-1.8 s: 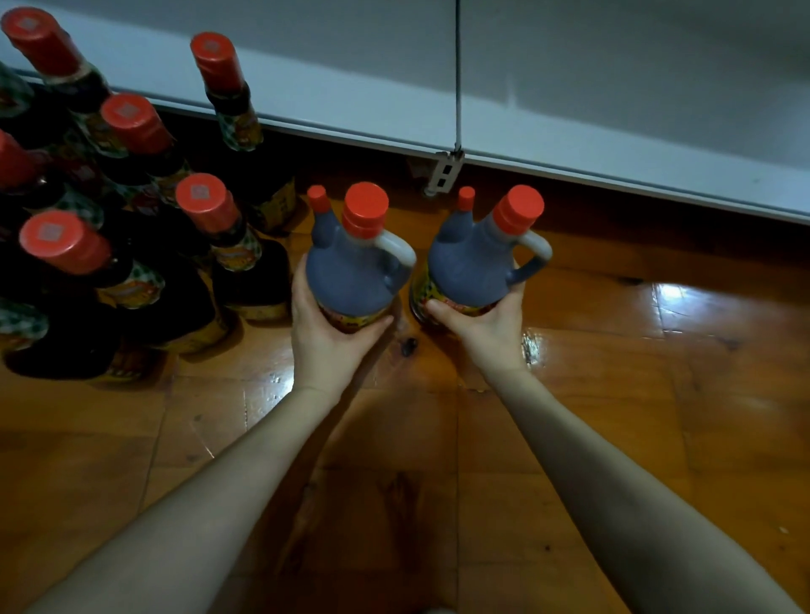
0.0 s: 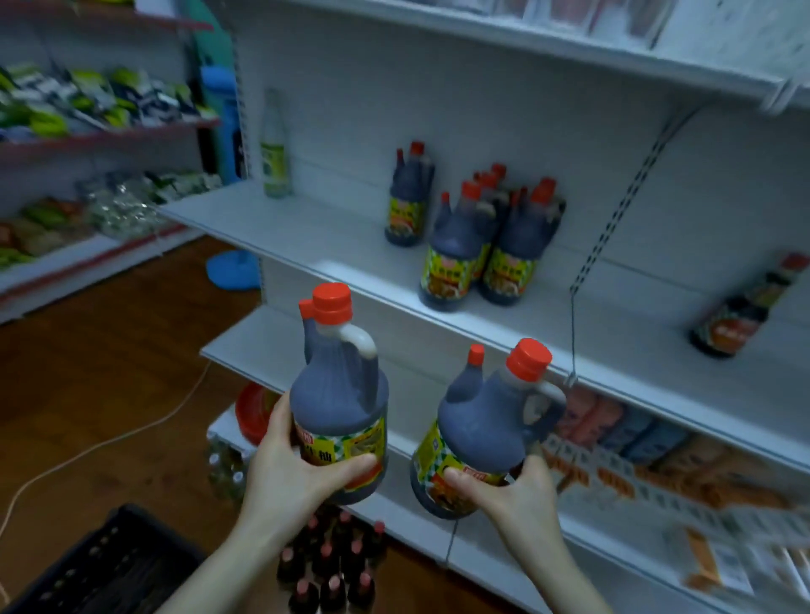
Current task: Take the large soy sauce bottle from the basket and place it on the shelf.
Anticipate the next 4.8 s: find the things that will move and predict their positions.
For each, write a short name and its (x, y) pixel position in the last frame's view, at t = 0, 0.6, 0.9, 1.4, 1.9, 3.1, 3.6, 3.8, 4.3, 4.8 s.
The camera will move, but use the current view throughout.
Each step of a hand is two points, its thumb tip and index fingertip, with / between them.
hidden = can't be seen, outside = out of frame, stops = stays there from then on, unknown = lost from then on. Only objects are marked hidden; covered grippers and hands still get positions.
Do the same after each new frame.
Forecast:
large soy sauce jug with red cap: (339, 408) (285, 217) (304, 201) (310, 201) (309, 200) (309, 201) (308, 196) (310, 202) (347, 213) (366, 215)
large soy sauce jug with red cap: (478, 437) (371, 273) (370, 248) (379, 217) (384, 213) (394, 207) (396, 208) (396, 208) (405, 195) (405, 195)
left hand: (373, 457)/(313, 377) (296, 255)/(274, 204) (317, 231)/(293, 196) (321, 233)/(299, 197) (322, 233)/(300, 196) (323, 234)/(297, 193) (322, 229)/(298, 193) (312, 239)/(297, 200) (352, 248)/(337, 207) (366, 260)/(355, 213)
right hand: (443, 484)/(474, 445) (342, 306)/(391, 282) (350, 279)/(390, 256) (363, 244)/(385, 219) (356, 247)/(391, 240) (373, 242)/(397, 231) (369, 242)/(399, 234) (369, 243)/(402, 234) (369, 284)/(390, 300) (375, 300)/(394, 297)

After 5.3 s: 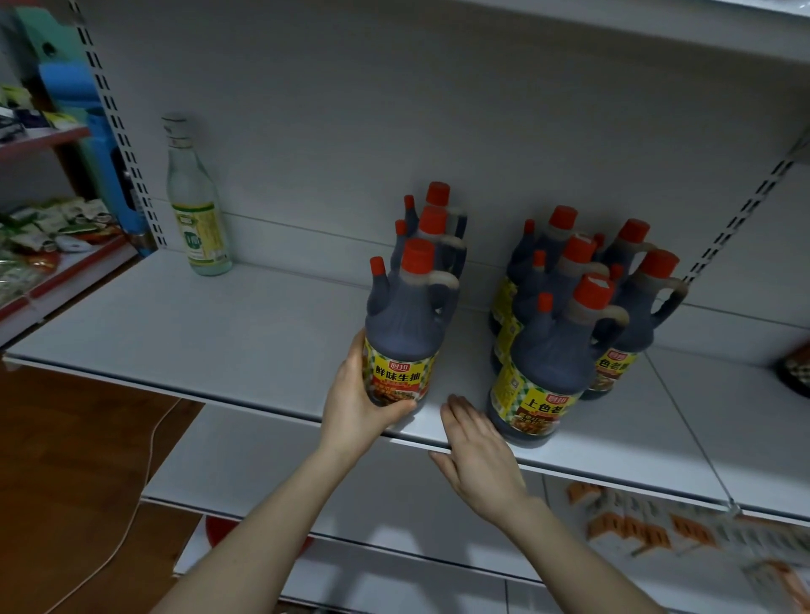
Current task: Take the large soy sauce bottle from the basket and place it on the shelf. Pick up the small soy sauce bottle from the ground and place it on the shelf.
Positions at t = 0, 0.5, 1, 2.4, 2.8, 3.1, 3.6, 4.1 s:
left hand: (420, 400)/(379, 329) (423, 401)/(374, 330) (423, 402)/(379, 329) outside outside unknown
right hand: (433, 449)/(446, 417) (433, 447)/(449, 412) (433, 447)/(448, 418) outside/(510, 546) outside unknown

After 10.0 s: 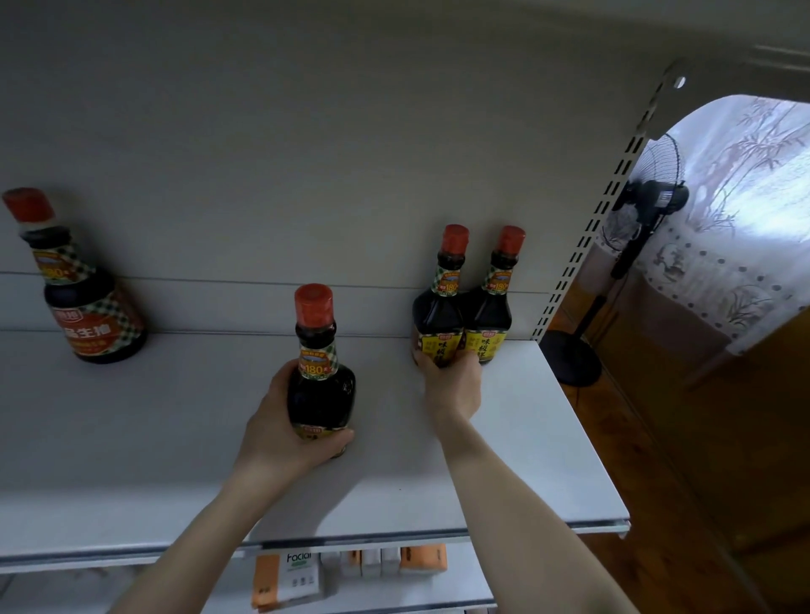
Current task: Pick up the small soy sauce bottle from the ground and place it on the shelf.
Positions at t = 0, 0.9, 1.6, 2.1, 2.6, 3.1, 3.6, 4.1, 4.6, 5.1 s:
small soy sauce bottle with red cap: (320, 384) (330, 375) (390, 306) (390, 304) (389, 304) (399, 306) stops
left hand: (350, 431)/(309, 360) (361, 416)/(326, 349) (414, 349)/(367, 292) (405, 349)/(367, 299) (397, 355)/(355, 307) (73, 481)/(20, 409) unknown
right hand: (420, 349)/(448, 362) (430, 388)/(450, 377) (452, 436)/(465, 404) (455, 435)/(464, 400) (452, 434)/(465, 399) (192, 432)/(232, 375) outside outside outside unknown

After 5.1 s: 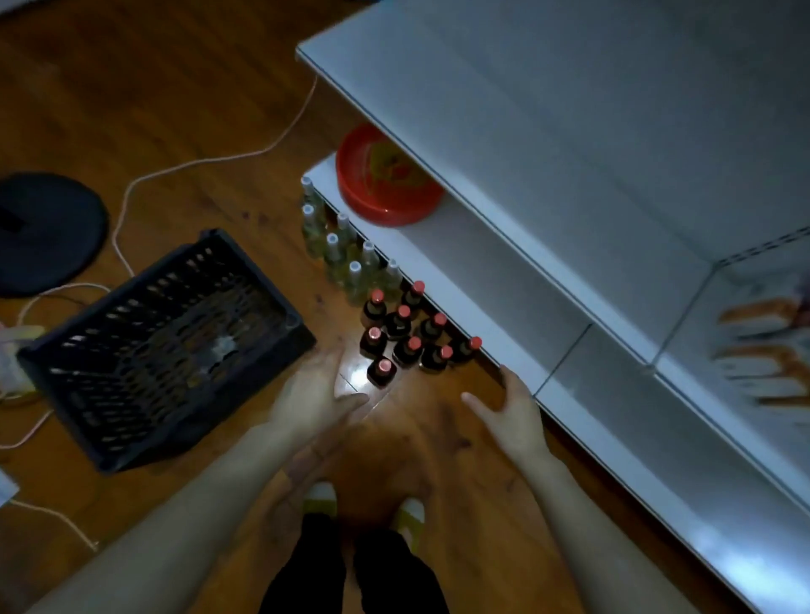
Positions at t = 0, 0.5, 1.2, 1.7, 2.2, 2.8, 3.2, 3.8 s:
small soy sauce bottle with red cap: (381, 372) (381, 372) (383, 371) (399, 378) (445, 396) hidden hidden hidden
small soy sauce bottle with red cap: (435, 358) (435, 358) (439, 354) (449, 390) (580, 443) hidden hidden hidden

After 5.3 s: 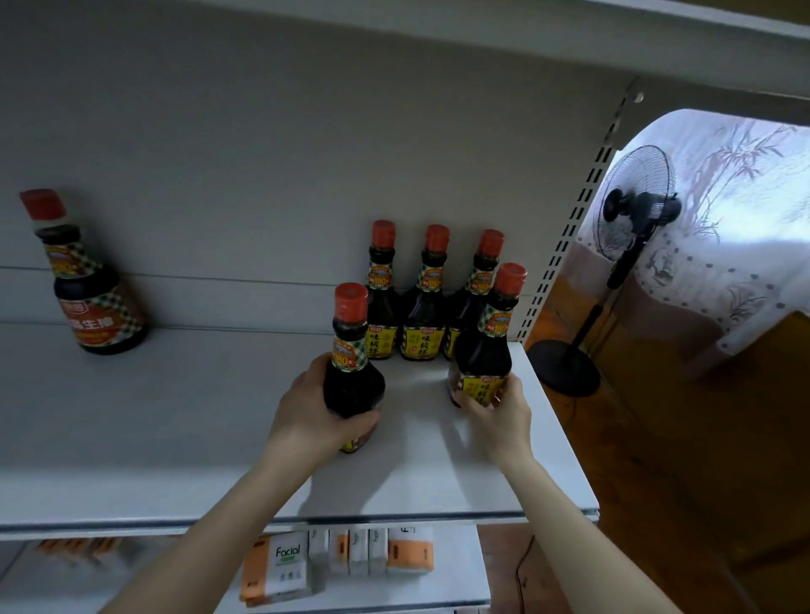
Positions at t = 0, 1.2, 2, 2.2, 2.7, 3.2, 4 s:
small soy sauce bottle with red cap: (353, 380) (412, 351) (425, 336) (425, 336) (427, 335) (427, 340) hidden
left hand: (377, 412)/(348, 358) (440, 387)/(407, 336) (443, 385)/(401, 321) (439, 387)/(400, 322) (441, 387)/(401, 322) (416, 396)/(378, 340) outside
right hand: (454, 392)/(484, 371) (473, 430)/(504, 406) (471, 430)/(507, 397) (476, 434)/(508, 397) (472, 429)/(508, 397) (474, 433)/(507, 402) outside

